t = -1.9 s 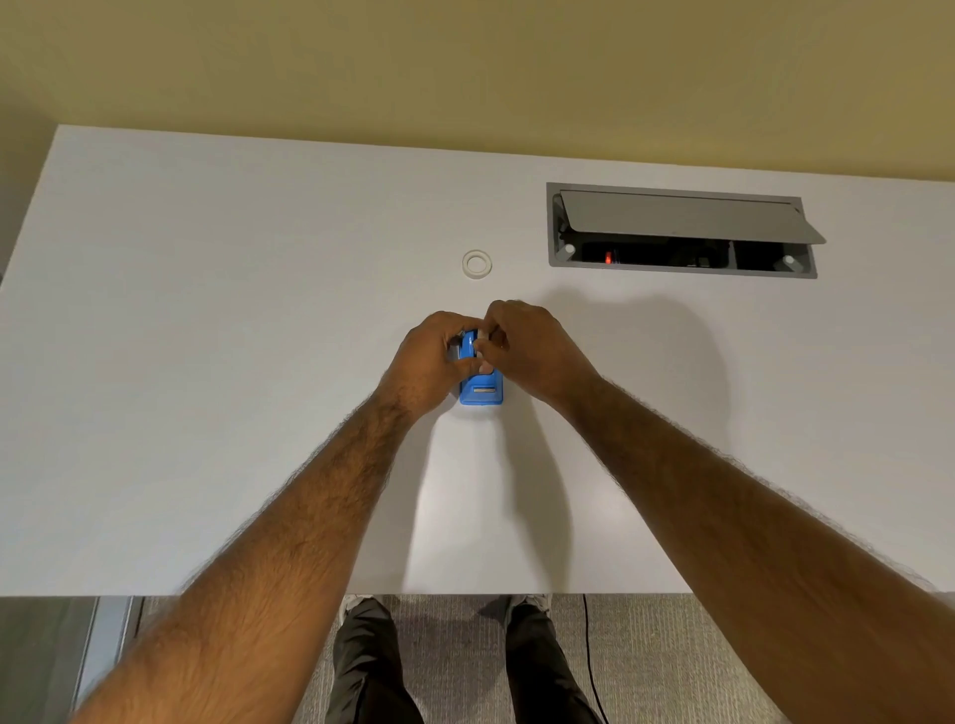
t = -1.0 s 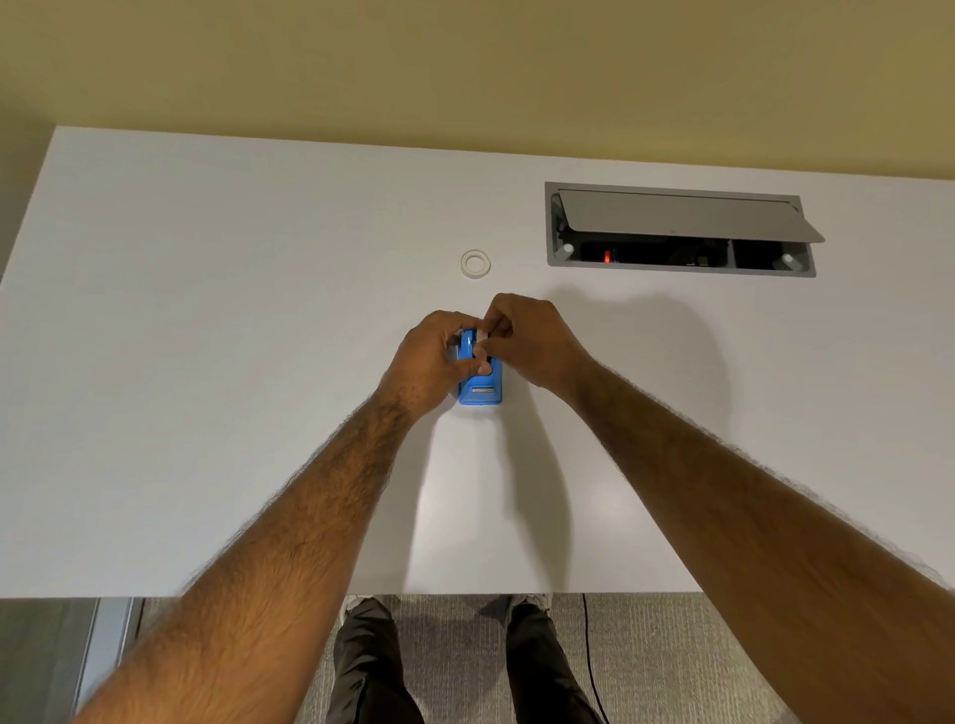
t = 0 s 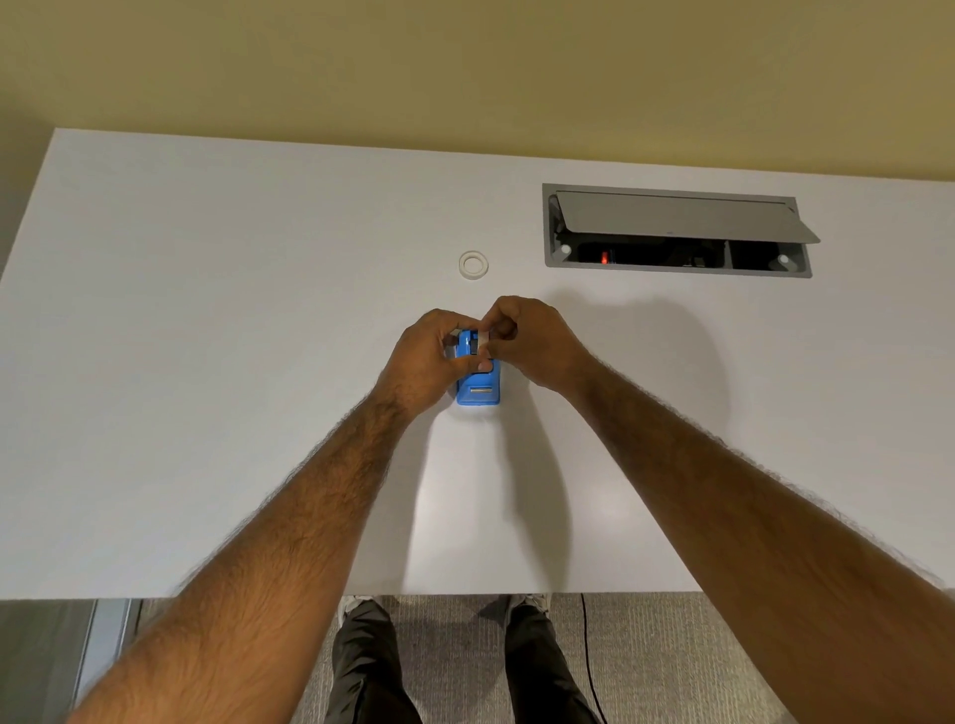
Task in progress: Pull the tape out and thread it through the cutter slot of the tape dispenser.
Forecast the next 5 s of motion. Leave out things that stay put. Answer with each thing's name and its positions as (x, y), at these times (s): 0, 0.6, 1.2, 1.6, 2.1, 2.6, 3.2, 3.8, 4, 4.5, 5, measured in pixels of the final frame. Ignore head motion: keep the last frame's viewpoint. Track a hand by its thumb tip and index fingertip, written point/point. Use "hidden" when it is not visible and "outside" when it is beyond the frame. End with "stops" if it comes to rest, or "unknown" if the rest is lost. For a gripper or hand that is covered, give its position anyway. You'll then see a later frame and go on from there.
right hand: (485, 345)/(489, 334) (485, 340)/(493, 341) (482, 325)/(493, 337) (484, 322)/(492, 336) (483, 330)/(494, 343) (485, 322)/(491, 336) (487, 329)/(494, 343) stops

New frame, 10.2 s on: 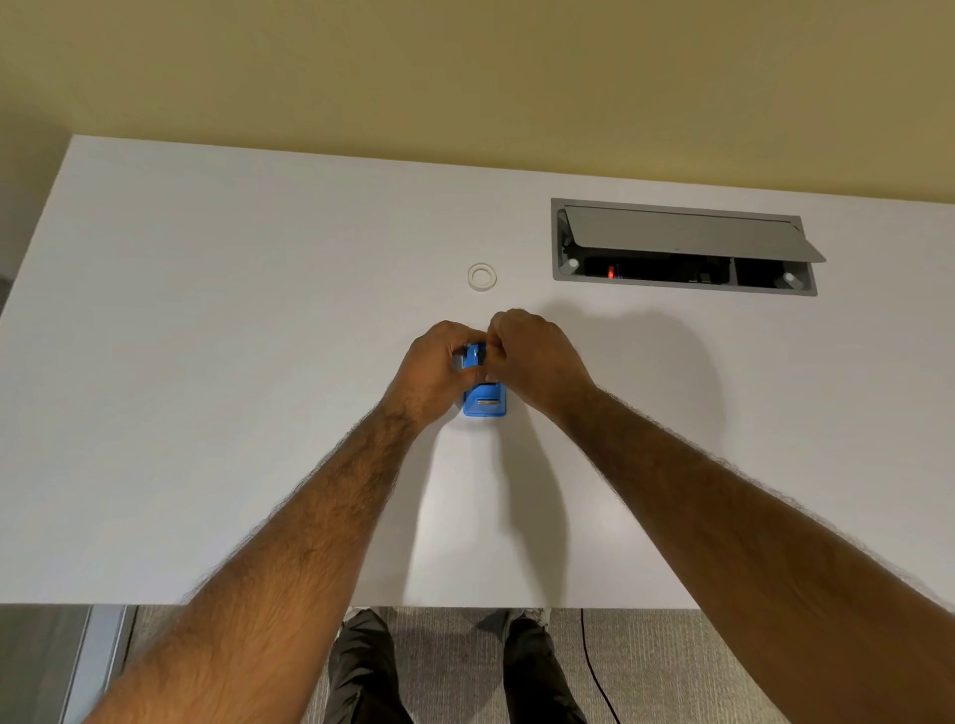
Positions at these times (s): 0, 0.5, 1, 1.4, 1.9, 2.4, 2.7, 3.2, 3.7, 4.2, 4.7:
left hand: (494, 372)/(491, 346) (496, 376)/(491, 344) (495, 381)/(487, 342) (493, 417)/(483, 342) (491, 415)/(479, 338) (494, 415)/(477, 337) (493, 415)/(476, 337) (493, 414)/(476, 338) (491, 412)/(476, 336) (496, 411)/(484, 323) (496, 408)/(490, 335)
right hand: (490, 351)/(500, 351) (496, 349)/(506, 359) (490, 348)/(500, 348) (485, 352)/(495, 349) (500, 400)/(500, 372) (513, 385)/(516, 390) (510, 396)/(503, 399) (494, 386)/(486, 392) (488, 391)/(482, 390) (494, 400)/(487, 395) (490, 371)/(485, 381)

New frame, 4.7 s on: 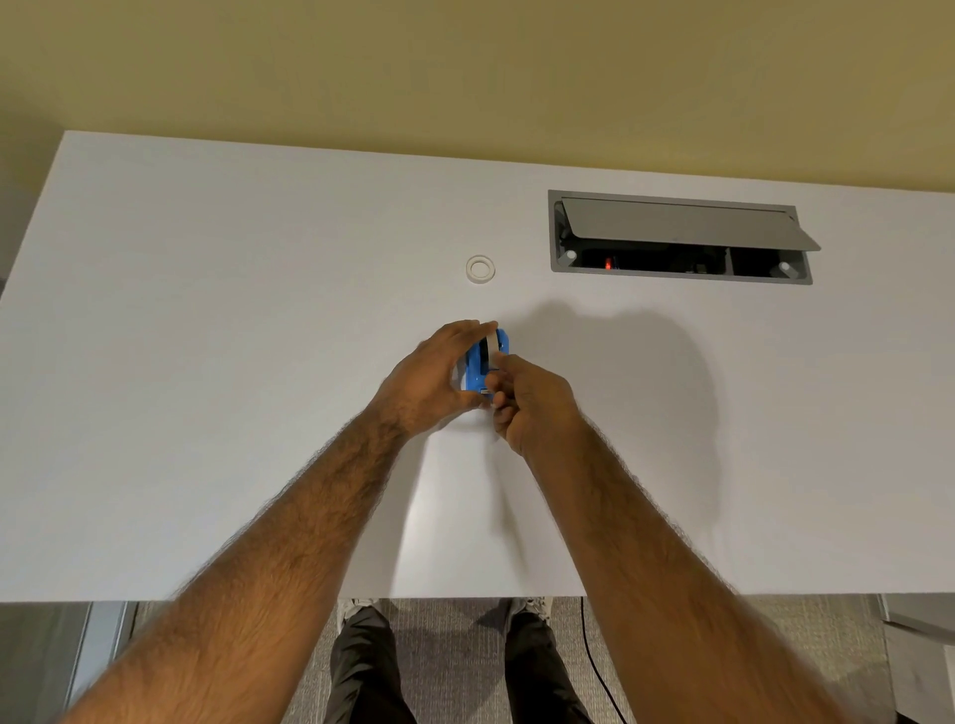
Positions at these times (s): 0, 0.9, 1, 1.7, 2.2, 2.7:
left hand: (498, 399)/(490, 325) (493, 399)/(477, 322) (493, 398)/(476, 322) (494, 399)/(476, 323) (486, 403)/(476, 325) (471, 410)/(456, 326)
right hand: (491, 361)/(486, 372) (490, 379)/(485, 378) (490, 387)/(484, 386) (488, 400)/(483, 404) (488, 401)/(482, 405) (509, 432)/(501, 437)

